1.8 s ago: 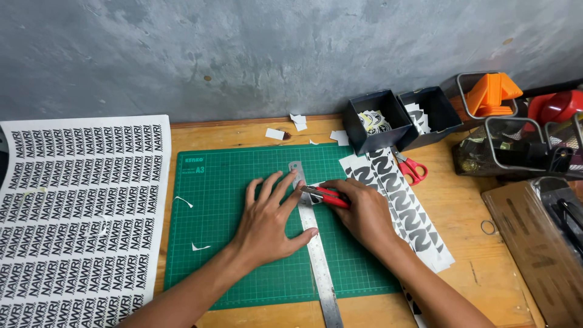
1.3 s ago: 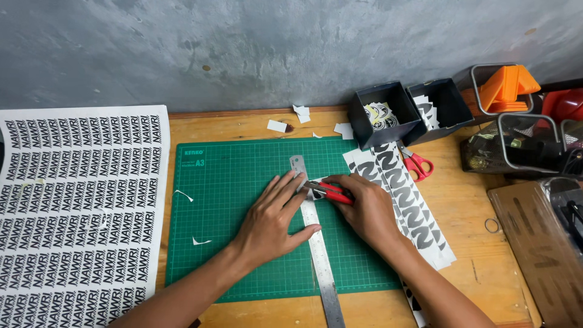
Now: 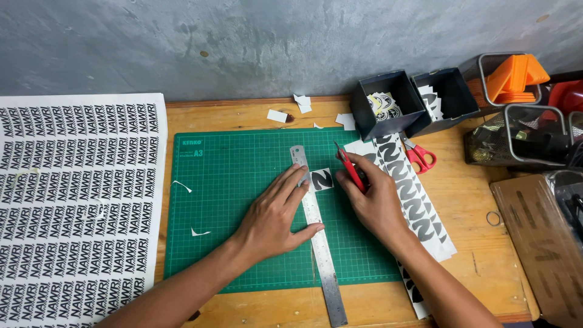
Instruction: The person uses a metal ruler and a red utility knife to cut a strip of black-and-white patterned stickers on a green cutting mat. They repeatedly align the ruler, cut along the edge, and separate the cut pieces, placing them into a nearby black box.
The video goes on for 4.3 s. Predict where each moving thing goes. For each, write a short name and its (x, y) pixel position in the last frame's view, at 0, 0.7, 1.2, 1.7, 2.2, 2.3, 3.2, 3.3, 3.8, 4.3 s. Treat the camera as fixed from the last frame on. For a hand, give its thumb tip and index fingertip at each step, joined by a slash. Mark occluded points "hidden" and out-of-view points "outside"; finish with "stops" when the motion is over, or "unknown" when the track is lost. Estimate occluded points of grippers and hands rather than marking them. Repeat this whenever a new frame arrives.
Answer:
red utility knife: (351, 169) (346, 168) (347, 165) (340, 165) (325, 182) (322, 186) (317, 184) (317, 184) (312, 185) (318, 213)
right hand: (337, 174)/(339, 153) (335, 177)/(339, 156) (340, 176)/(340, 155) (338, 187)/(346, 161) (332, 206)/(329, 170) (332, 212)/(327, 176) (330, 216)/(323, 174) (331, 216)/(322, 172) (327, 220)/(319, 174) (332, 254)/(327, 204)

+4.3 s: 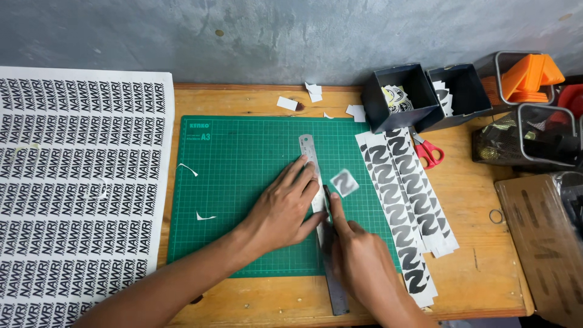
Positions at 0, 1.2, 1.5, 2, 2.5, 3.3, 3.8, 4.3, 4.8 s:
red utility knife: (328, 202) (348, 161) stops
small square N sticker: (344, 182) (374, 194) (372, 194) (368, 196) (368, 198) (365, 200) (405, 176) (492, 125) (479, 111)
left hand: (325, 214)/(319, 179) (343, 243)/(354, 198) (342, 244)/(354, 203) (341, 239)/(354, 203) (342, 241)/(353, 206) (344, 226)/(351, 191) (360, 189)/(359, 188) (459, 122)/(446, 132) (462, 98)/(440, 107)
right hand: (337, 245)/(335, 195) (362, 211)/(370, 181) (365, 210)/(369, 178) (363, 212)/(368, 176) (367, 213)/(370, 182) (369, 208)/(376, 170) (377, 185)/(386, 175) (463, 132)/(471, 123) (468, 124)/(479, 108)

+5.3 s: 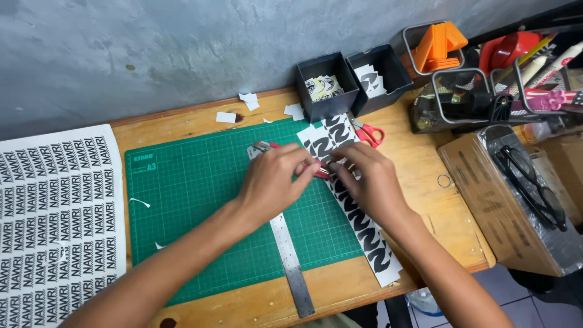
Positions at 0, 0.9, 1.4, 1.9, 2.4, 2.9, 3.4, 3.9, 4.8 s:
red utility knife: (305, 165) (305, 165) (275, 161) (259, 161) (253, 178) (254, 186) (237, 180) (252, 184) (257, 185)
black-and-white N sticker strip: (352, 208) (324, 199) (324, 216) (318, 220) (321, 212) (311, 200) (284, 209) (286, 209) (237, 211)
black-and-white N sticker strip: hidden hidden hidden (324, 216) (326, 210) (318, 191) (292, 207) (283, 198) (322, 158)
left hand: (313, 168)/(310, 170) (285, 211)/(287, 184) (279, 213)/(263, 173) (273, 192)/(255, 161) (262, 186)/(257, 163) (263, 198)/(257, 166) (249, 191)/(242, 167) (261, 193)/(259, 172) (265, 197)/(262, 178)
right hand: (330, 165)/(327, 154) (303, 178)/(296, 161) (293, 185)/(290, 154) (271, 199)/(269, 164) (302, 188)/(306, 140) (302, 167)/(309, 120) (284, 211)/(277, 168) (277, 192)/(268, 189) (262, 199)/(262, 165)

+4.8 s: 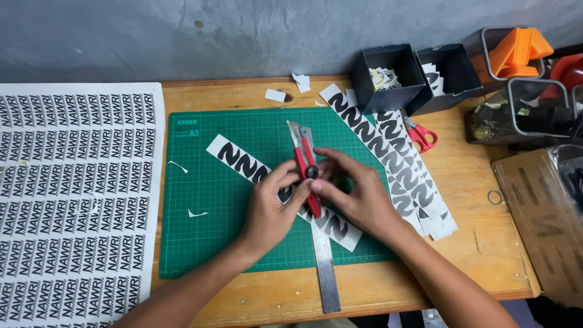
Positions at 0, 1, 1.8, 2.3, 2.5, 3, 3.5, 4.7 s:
red utility knife: (307, 169) (327, 171) (321, 170) (306, 183) (338, 159) (344, 159) (351, 149) (340, 152)
metal ruler: (319, 220) (317, 218) (354, 198) (354, 198) (354, 198) (356, 198) (375, 202) (326, 210)
black-and-white N sticker strip: (283, 193) (242, 168) (236, 166) (231, 162) (242, 170) (246, 169) (254, 171) (259, 182)
small white paper scrap: hidden (309, 169) (305, 165) (292, 93) stops
left hand: (317, 182)/(315, 163) (266, 160)/(265, 141) (277, 161)/(270, 145) (267, 143)/(263, 145) (286, 163)/(285, 164) (292, 172)/(294, 160) (297, 180)/(303, 166) (326, 211)/(312, 169)
right hand: (309, 185)/(313, 150) (312, 196)/(333, 178) (328, 188)/(329, 168) (320, 198)/(317, 181) (344, 182)/(352, 162) (348, 181)/(360, 165) (361, 174)/(372, 155) (334, 167)/(353, 153)

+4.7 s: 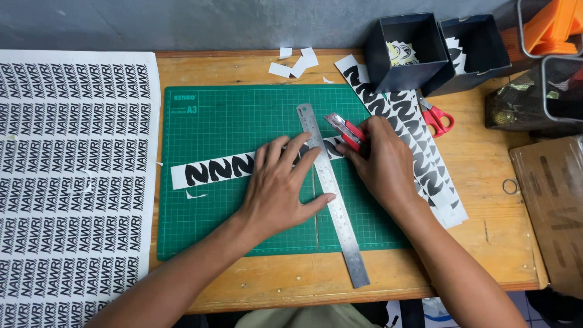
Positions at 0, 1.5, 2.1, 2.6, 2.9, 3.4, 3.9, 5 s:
red utility knife: (348, 133) (341, 144) (342, 144) (356, 138) (358, 136) (355, 138) (360, 133) (331, 156)
metal ruler: (332, 195) (321, 185) stops
right hand: (341, 149)/(363, 135) (336, 155)/(346, 134) (336, 155)/(346, 134) (343, 146)/(352, 130) (346, 147)/(354, 129) (346, 148)/(353, 129) (346, 145)/(360, 125) (341, 187)/(337, 148)

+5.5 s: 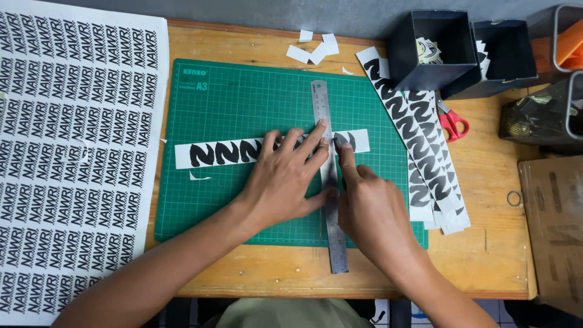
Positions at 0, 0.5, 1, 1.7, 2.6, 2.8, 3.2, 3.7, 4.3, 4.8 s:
red utility knife: (339, 150) (383, 139) (380, 117) (369, 140) (358, 133) (358, 135) (359, 124) (395, 100) (356, 130) (350, 136)
black-and-white N sticker strip: (271, 149) (269, 151) (273, 149) (267, 150) (263, 150) (262, 151) (261, 152) (253, 150) stops
N sticker with blank white end: hidden hidden hidden (349, 141) (348, 142) (347, 143) (347, 142) (371, 133) (332, 152) (318, 160)
left hand: (334, 191)/(323, 146) (329, 191)/(320, 146) (332, 191)/(327, 141) (331, 181)/(323, 138) (327, 181)/(317, 140) (327, 181)/(318, 140) (326, 183)/(318, 141) (326, 183)/(318, 141) (325, 149)/(323, 146) (320, 141)/(331, 138)
right hand: (352, 196)/(345, 148) (378, 161)/(390, 129) (377, 138)/(392, 114) (370, 161)/(385, 104) (365, 152)/(361, 98) (365, 156)/(359, 99) (363, 145)/(362, 92) (391, 129)/(404, 74) (343, 154)/(359, 107) (338, 157)/(348, 118)

